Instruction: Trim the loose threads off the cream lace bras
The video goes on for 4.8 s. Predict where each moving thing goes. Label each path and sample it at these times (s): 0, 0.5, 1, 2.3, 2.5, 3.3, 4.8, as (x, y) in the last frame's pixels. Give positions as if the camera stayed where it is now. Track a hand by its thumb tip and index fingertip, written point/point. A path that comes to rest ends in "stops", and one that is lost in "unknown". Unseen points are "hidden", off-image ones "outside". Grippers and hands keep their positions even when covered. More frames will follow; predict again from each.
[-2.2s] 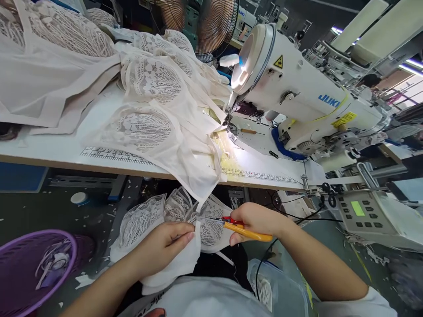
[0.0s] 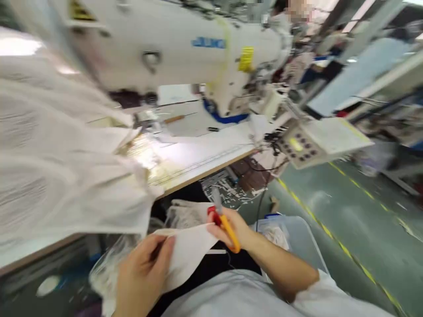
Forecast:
orange and red scissors: (222, 222) (214, 228) (206, 241) (204, 239) (207, 239) (199, 256) (217, 227)
cream lace bra: (177, 247) (160, 258) (171, 247) (154, 258) (152, 257) (151, 258) (159, 264)
left hand: (170, 242)/(168, 252) (149, 250)/(144, 240) (185, 253)/(185, 263) (173, 257)/(173, 261) (175, 256)/(181, 257) (164, 280)/(174, 278) (159, 255)/(152, 241)
right hand: (204, 230)/(210, 229) (197, 238)/(203, 238) (190, 257)/(202, 245) (183, 263)/(191, 247) (187, 256)/(188, 243) (185, 268)/(183, 266) (197, 240)/(207, 235)

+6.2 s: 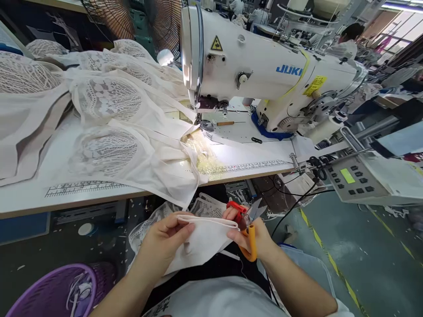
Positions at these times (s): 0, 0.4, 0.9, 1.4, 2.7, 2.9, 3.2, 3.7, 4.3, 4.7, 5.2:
orange and red scissors: (249, 225) (248, 225) (248, 224) (242, 236) (223, 242) (221, 236) (223, 242) (228, 234) (229, 238) (228, 228) (245, 235)
cream lace bra: (195, 236) (198, 235) (202, 237) (193, 239) (188, 241) (186, 240) (187, 242) (190, 233) (191, 226) (193, 223) (194, 222)
left hand: (196, 225)/(196, 223) (191, 229)/(190, 224) (192, 233)/(189, 231) (192, 248)/(192, 238) (192, 247)/(191, 247) (193, 249)/(192, 248) (190, 243)/(190, 243) (192, 238)/(190, 237) (187, 249)/(200, 242) (199, 230)/(199, 235) (210, 225)/(208, 234)
right hand: (227, 234)/(231, 226) (227, 232)/(232, 231) (230, 230)/(233, 232) (224, 231)/(228, 231) (204, 253)/(208, 240) (200, 252)/(206, 237) (202, 252)/(211, 241) (208, 241)/(215, 234) (219, 242)/(219, 241) (213, 240)/(218, 232) (248, 249)/(239, 253)

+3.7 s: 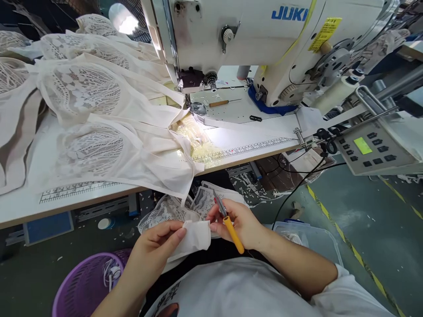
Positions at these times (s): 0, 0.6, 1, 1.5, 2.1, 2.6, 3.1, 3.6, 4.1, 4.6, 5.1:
orange and red scissors: (227, 222) (229, 226) (229, 215) (247, 221) (244, 228) (245, 217) (236, 231) (233, 217) (240, 213) (247, 228) (247, 227)
cream lace bra: (188, 225) (189, 218) (192, 214) (192, 214) (194, 218) (193, 214) (192, 221) (194, 217) (194, 218) (195, 223) (195, 224)
left hand: (190, 230)/(189, 229) (187, 240)/(199, 233) (198, 220)/(199, 225) (208, 216)/(207, 224) (205, 222)/(209, 231) (191, 230)/(205, 229) (191, 247)/(206, 242) (197, 225)/(199, 229) (205, 220)/(205, 230) (209, 217)/(206, 228) (211, 218)/(208, 229)
right hand: (207, 232)/(214, 224) (219, 230)/(219, 230) (214, 229)/(218, 220) (249, 236)/(242, 238) (248, 249)/(248, 246) (233, 246)/(229, 214) (220, 238)/(224, 234) (214, 226)/(218, 225) (234, 235)/(238, 223) (238, 253)/(253, 230) (238, 250)/(256, 232)

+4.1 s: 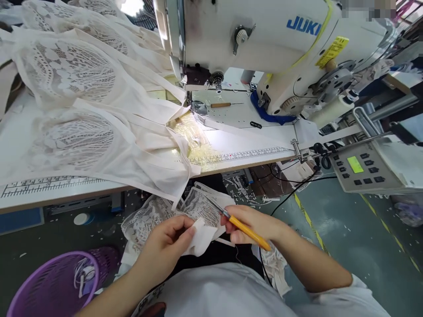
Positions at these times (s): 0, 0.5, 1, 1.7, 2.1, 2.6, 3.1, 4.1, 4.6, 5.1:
orange and red scissors: (235, 222) (240, 238) (240, 236) (240, 236) (239, 225) (226, 223) (226, 220) (221, 229) (228, 234) (229, 230)
left hand: (198, 228)/(196, 238) (202, 225)/(198, 237) (204, 226)/(200, 237) (207, 223)/(200, 237) (207, 224)/(203, 234) (197, 225)/(191, 228) (202, 230)/(193, 235) (196, 233)/(190, 236) (194, 239)/(191, 238) (195, 237)/(194, 227)
right hand: (228, 246)/(231, 231) (229, 265)/(245, 240) (230, 262)/(247, 242) (226, 255)/(247, 240) (224, 243)/(234, 226) (204, 235)/(209, 224) (209, 233)/(214, 221) (202, 239)/(211, 226) (208, 238)/(219, 231) (209, 241)/(218, 231)

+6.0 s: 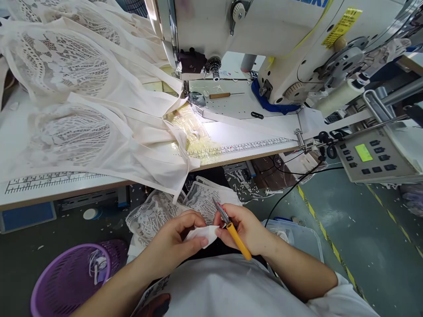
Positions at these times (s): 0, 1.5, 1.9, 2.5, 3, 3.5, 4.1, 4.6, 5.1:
orange and red scissors: (231, 228) (241, 232) (241, 233) (241, 233) (241, 233) (242, 234) (237, 222) (216, 228) (219, 229)
left hand: (207, 237)/(206, 237) (211, 226)/(202, 243) (211, 227)/(203, 244) (211, 230)/(205, 246) (213, 230)/(205, 247) (214, 232)/(206, 249) (209, 227)/(206, 241) (184, 228)/(184, 227) (176, 228)/(177, 227)
right hand: (218, 235)/(224, 230) (234, 257)/(247, 232) (234, 256)/(247, 233) (234, 253)/(246, 232) (234, 254)/(247, 232) (235, 251)/(249, 234) (228, 249)/(241, 227) (193, 244)/(204, 229) (197, 232)/(210, 227)

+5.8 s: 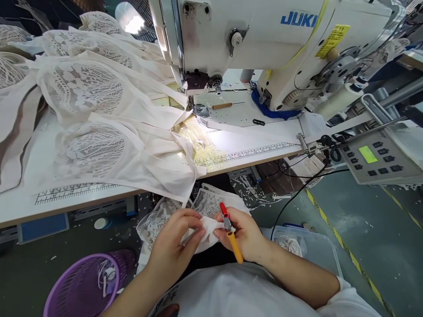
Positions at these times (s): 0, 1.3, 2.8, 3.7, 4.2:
orange and red scissors: (230, 232) (233, 231) (232, 214) (234, 215) (246, 209)
left hand: (199, 228)/(203, 227) (188, 239)/(186, 246) (203, 217)/(195, 219) (205, 222)/(212, 211) (195, 220)/(193, 214)
right hand: (212, 236)/(221, 231) (215, 236)/(226, 233) (213, 222)/(217, 215) (219, 220)/(226, 220) (228, 214)/(233, 213)

